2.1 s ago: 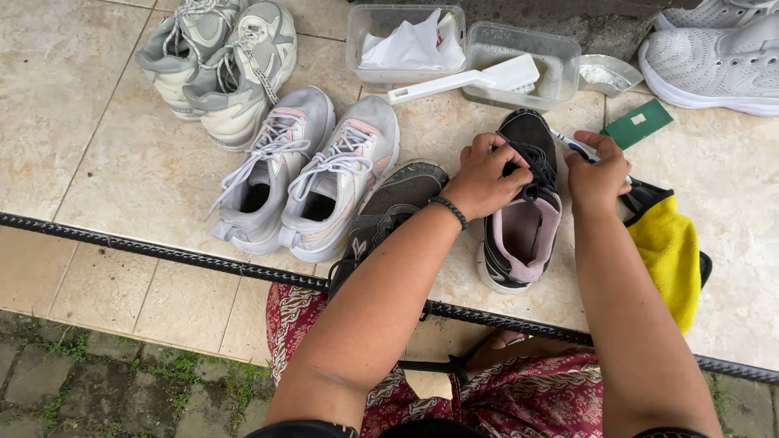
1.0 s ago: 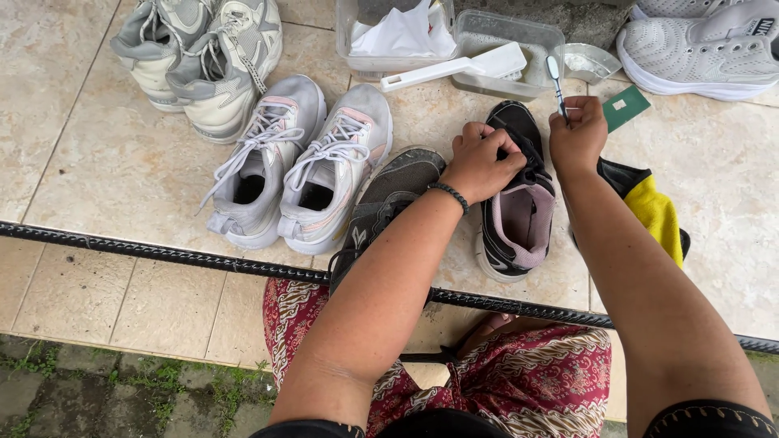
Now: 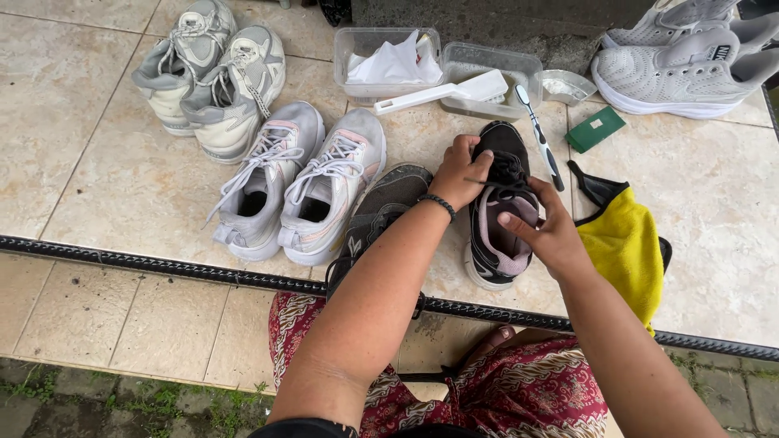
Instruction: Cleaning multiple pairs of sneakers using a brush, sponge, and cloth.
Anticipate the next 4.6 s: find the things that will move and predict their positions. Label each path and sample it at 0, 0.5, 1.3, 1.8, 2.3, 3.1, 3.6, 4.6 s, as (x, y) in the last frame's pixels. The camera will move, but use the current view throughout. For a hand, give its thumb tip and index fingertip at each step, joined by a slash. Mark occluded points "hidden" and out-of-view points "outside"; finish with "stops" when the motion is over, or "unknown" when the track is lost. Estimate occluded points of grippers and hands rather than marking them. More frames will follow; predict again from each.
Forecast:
black sneaker with pink lining, tied laces: (502, 204) (525, 180) (526, 141) (532, 145) (507, 136) (453, 121) (448, 123) (440, 119)
yellow and grey cloth: (621, 243) (621, 243) (621, 243) (621, 243) (621, 243) (564, 221) (533, 197) (513, 206)
left hand: (486, 150)/(475, 141) (519, 158)/(500, 132) (453, 142)/(471, 97) (443, 132)/(448, 98) (505, 148)/(470, 102) (405, 107)/(480, 98) (399, 107)/(482, 98) (397, 98)/(475, 91)
right hand: (497, 216)/(520, 179) (542, 201)/(544, 187) (554, 200)/(553, 170) (556, 193)/(573, 177) (518, 206)/(521, 189) (572, 189)/(580, 163) (526, 203)/(516, 168) (494, 152)/(483, 151)

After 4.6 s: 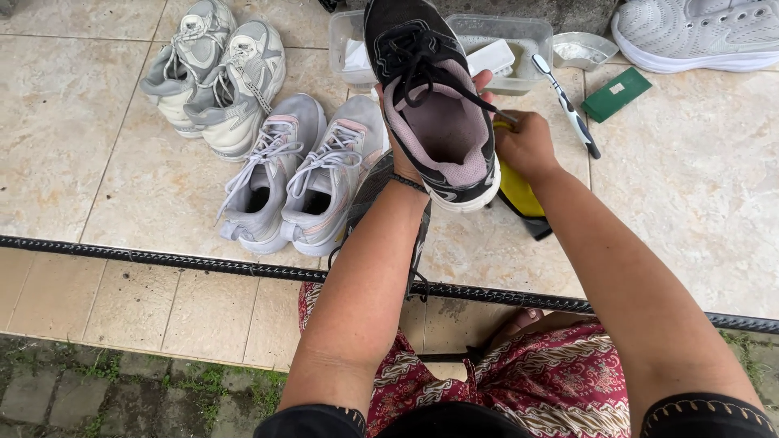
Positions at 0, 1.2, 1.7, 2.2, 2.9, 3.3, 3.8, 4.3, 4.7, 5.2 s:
black sneaker with pink lining, tied laces: (431, 100) (425, 94) (426, 98) (426, 98) (422, 96) (475, 107) (503, 114) (465, 139) (608, 107) (663, 156)
yellow and grey cloth: (520, 185) (536, 189) (527, 179) (555, 280) (486, 234) (492, 187) stops
left hand: (384, 82)/(466, 67) (385, 76)/(450, 58) (387, 76)/(445, 58) (375, 82)/(433, 54) (382, 76)/(420, 77) (464, 97)/(470, 78) (431, 91)/(464, 67) (415, 94)/(433, 81) (437, 89)/(464, 76) (438, 89)/(466, 78)
right hand: (499, 128)/(488, 128) (506, 166)/(497, 162) (529, 174)/(517, 126) (579, 256)/(546, 257) (499, 214)/(480, 196) (493, 159)/(510, 118) (499, 143)/(482, 147) (499, 196)/(495, 149) (632, 157)/(653, 113) (686, 186)/(693, 173)

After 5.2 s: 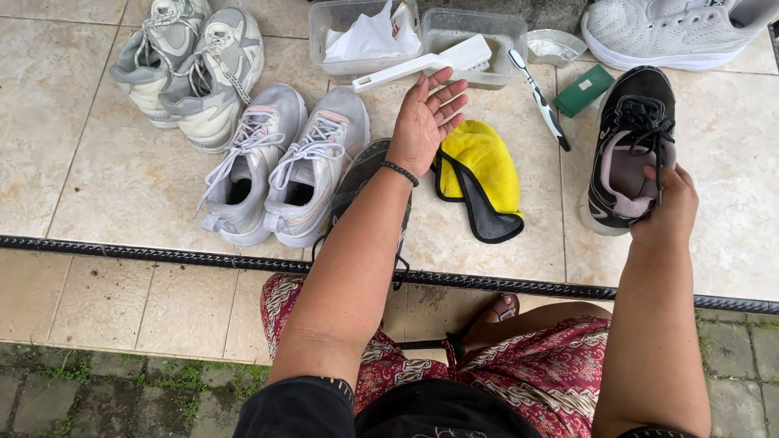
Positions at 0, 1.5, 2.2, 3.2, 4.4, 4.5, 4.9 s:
dusty black sneaker with pink lining, loose laces: (362, 192) (427, 203) (507, 180) (495, 174) (486, 169) stops
yellow and grey cloth: (480, 178) (480, 178) (408, 184) (365, 254) (334, 216) stops
left hand: (422, 82)/(449, 72) (403, 10)/(417, 9) (403, 158)/(413, 146) (374, 210)/(372, 215) (452, 170)/(465, 147) (454, 170)/(467, 147) (480, 166)/(476, 142)
right hand: (650, 177)/(656, 165) (462, 197)/(463, 164) (534, 171)/(539, 140) (517, 161)/(522, 137) (525, 183)/(532, 152) (524, 182)/(530, 155) (529, 165)/(535, 151)

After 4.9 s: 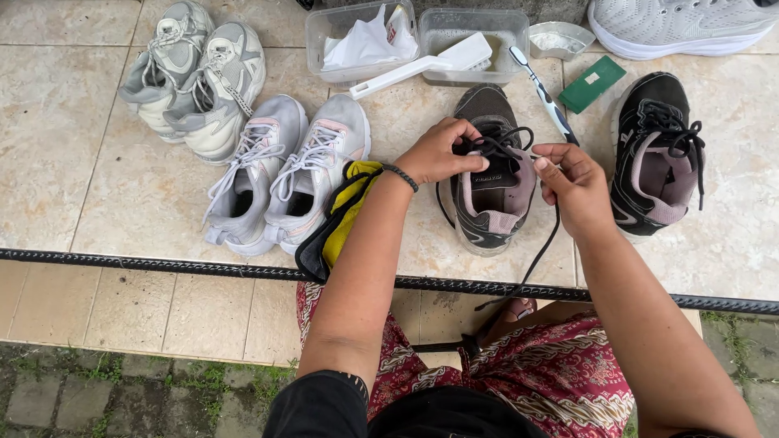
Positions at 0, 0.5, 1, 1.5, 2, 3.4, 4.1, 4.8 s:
dusty black sneaker with pink lining, loose laces: (489, 168) (483, 162) (486, 153) (485, 151) (489, 147) (488, 143) (488, 150) (487, 151)
left hand: (482, 166)/(478, 142) (491, 132)/(490, 127) (504, 140)/(501, 130) (505, 139)/(497, 140) (439, 95)/(443, 98) (435, 100)/(427, 93) (489, 145)/(487, 143) (498, 147)/(489, 143)
right hand: (534, 163)/(540, 148) (529, 114)/(536, 87) (532, 108)/(543, 93) (513, 144)/(514, 116) (516, 151)/(512, 124) (519, 134)/(511, 113) (530, 138)/(534, 120) (529, 123)/(535, 116)

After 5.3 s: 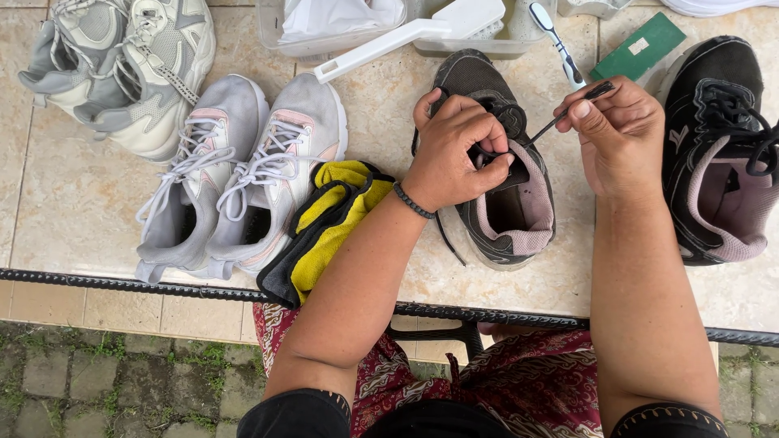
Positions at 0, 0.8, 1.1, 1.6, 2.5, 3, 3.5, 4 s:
left hand: (506, 157)/(496, 154) (501, 154)/(494, 152) (505, 153)/(499, 152) (495, 153)/(488, 151) (451, 119)/(452, 111) (458, 163)/(447, 164) (493, 179)/(474, 150) (489, 179)/(480, 149)
right hand: (574, 104)/(581, 103) (617, 92)/(617, 94) (534, 163)/(541, 115) (519, 162)/(522, 123) (522, 155)/(514, 132) (522, 144)/(524, 130) (493, 171)/(498, 155) (508, 166)/(510, 143)

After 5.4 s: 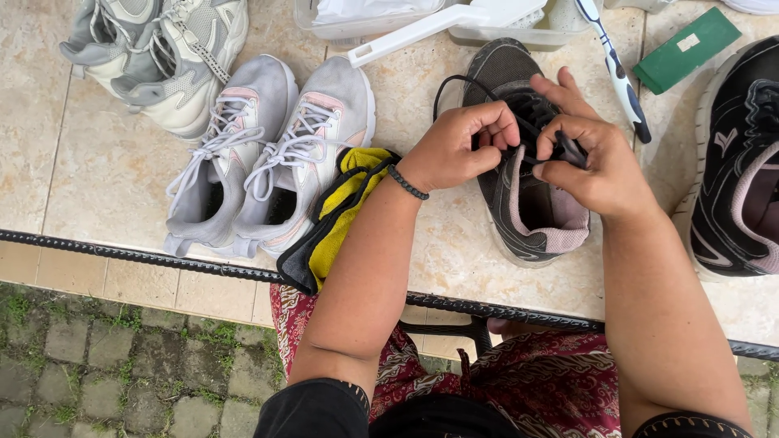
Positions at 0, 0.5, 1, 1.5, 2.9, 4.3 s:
left hand: (491, 152)/(510, 148) (518, 178)/(528, 142) (528, 188)/(500, 145) (515, 176)/(509, 144) (508, 123)/(523, 109) (537, 150)/(534, 143)
right hand: (541, 173)/(546, 159) (526, 170)/(529, 154) (532, 169)/(537, 161) (571, 164)/(571, 153) (579, 121)/(580, 117) (564, 155)/(563, 137)

